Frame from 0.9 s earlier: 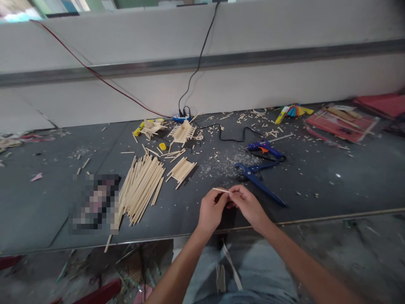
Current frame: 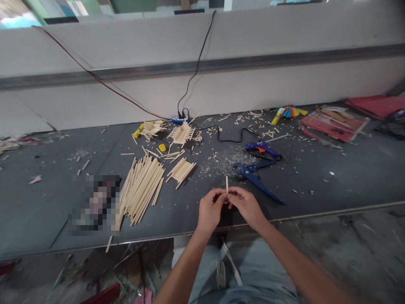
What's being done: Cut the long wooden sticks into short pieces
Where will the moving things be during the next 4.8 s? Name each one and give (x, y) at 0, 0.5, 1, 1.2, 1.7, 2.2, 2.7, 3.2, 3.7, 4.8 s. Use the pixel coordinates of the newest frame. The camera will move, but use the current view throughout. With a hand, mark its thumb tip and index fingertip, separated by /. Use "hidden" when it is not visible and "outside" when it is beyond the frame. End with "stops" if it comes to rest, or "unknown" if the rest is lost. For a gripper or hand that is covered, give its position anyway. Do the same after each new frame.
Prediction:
short wooden sticks: (227, 187) (234, 186) stops
left hand: (226, 195)/(228, 193) (225, 198)/(232, 191) (227, 197)/(232, 193) (227, 198)/(231, 194) (227, 197)/(231, 193) (227, 198)/(232, 195) (228, 197)/(232, 194) (228, 197)/(232, 194) (226, 196)/(230, 195) (230, 197)/(234, 204)
right hand: (228, 195)/(225, 193) (229, 192)/(228, 193) (231, 193)/(231, 196) (231, 193)/(230, 196) (231, 193)/(230, 196) (232, 194)/(231, 196) stops

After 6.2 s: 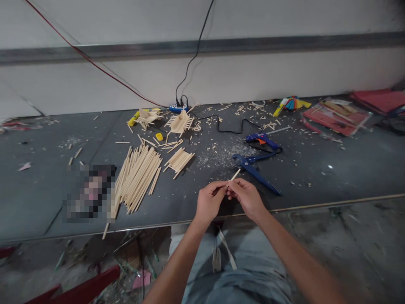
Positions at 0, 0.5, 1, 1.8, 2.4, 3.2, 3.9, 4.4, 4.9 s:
left hand: (224, 188)/(230, 184) (224, 188)/(229, 184) (225, 189)/(229, 185) (225, 189)/(231, 190) (228, 188)/(230, 199) (228, 188)/(231, 198) (228, 188)/(230, 186) (227, 188)/(231, 183) (227, 190)/(232, 182)

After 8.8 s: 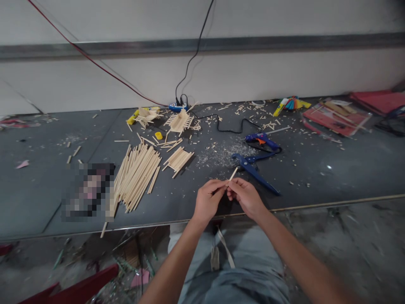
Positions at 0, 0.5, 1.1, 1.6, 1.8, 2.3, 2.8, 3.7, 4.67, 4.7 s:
short wooden sticks: (232, 176) (232, 176) (226, 173) (224, 174) (224, 174) (223, 173) (223, 172) (222, 173) (228, 175) (228, 175)
left hand: (225, 188)/(230, 183) (225, 188)/(229, 183) (221, 185)/(225, 186) (220, 185)/(226, 194) (221, 184)/(225, 193) (221, 183)/(225, 193) (220, 182)/(224, 193) (220, 183)/(225, 194) (226, 188)/(229, 180) (226, 188)/(229, 180)
right hand: (230, 183)/(229, 187) (229, 184)/(229, 187) (223, 179)/(226, 185) (221, 180)/(222, 186) (222, 180)/(221, 184) (222, 180)/(220, 184) (222, 179)/(220, 183) (222, 180)/(220, 184) (227, 180)/(229, 187) (227, 180)/(229, 188)

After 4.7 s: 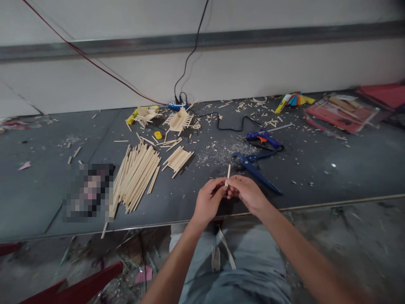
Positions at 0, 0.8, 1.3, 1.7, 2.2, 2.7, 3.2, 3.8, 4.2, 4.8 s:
short wooden sticks: (228, 175) (229, 175) (229, 175) (230, 175) (228, 173) (222, 169) (220, 172) stops
left hand: (226, 188)/(229, 180) (226, 187)/(230, 181) (226, 187)/(230, 180) (226, 187)/(231, 181) (225, 185)/(229, 180) (219, 183)/(219, 179) (216, 183)/(220, 193) (215, 184)/(217, 195) stops
right hand: (227, 181)/(230, 188) (228, 182)/(230, 188) (229, 182)/(229, 187) (228, 181)/(230, 187) (227, 180)/(229, 186) (221, 176)/(223, 183) (218, 179)/(219, 185) (234, 167)/(231, 167) (253, 177)/(250, 154) (261, 174)/(250, 154)

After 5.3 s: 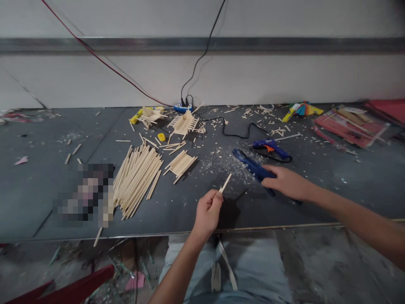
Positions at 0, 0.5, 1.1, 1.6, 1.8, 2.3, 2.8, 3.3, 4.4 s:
short wooden sticks: (225, 183) (226, 183) (229, 184) (230, 185) (232, 186) (234, 185) (235, 184) (223, 186) (201, 173)
blue long-handled cutter: (259, 171) (253, 200) (247, 204) (249, 204) (252, 205) (253, 205) (252, 203) (254, 192) (250, 174)
left hand: (219, 193)/(221, 205) (219, 193)/(221, 204) (223, 196)/(224, 207) (224, 196)/(224, 208) (225, 198)/(225, 209) (224, 199)/(225, 206) (226, 197)/(225, 202) (220, 191)/(219, 198) (199, 175)/(198, 182)
right hand: (264, 181)/(253, 173) (262, 211)/(244, 194) (255, 216)/(238, 201) (256, 215)/(242, 202) (258, 217)/(244, 206) (259, 219)/(247, 213) (251, 213)/(254, 218) (253, 201)/(257, 207) (201, 120)/(199, 118)

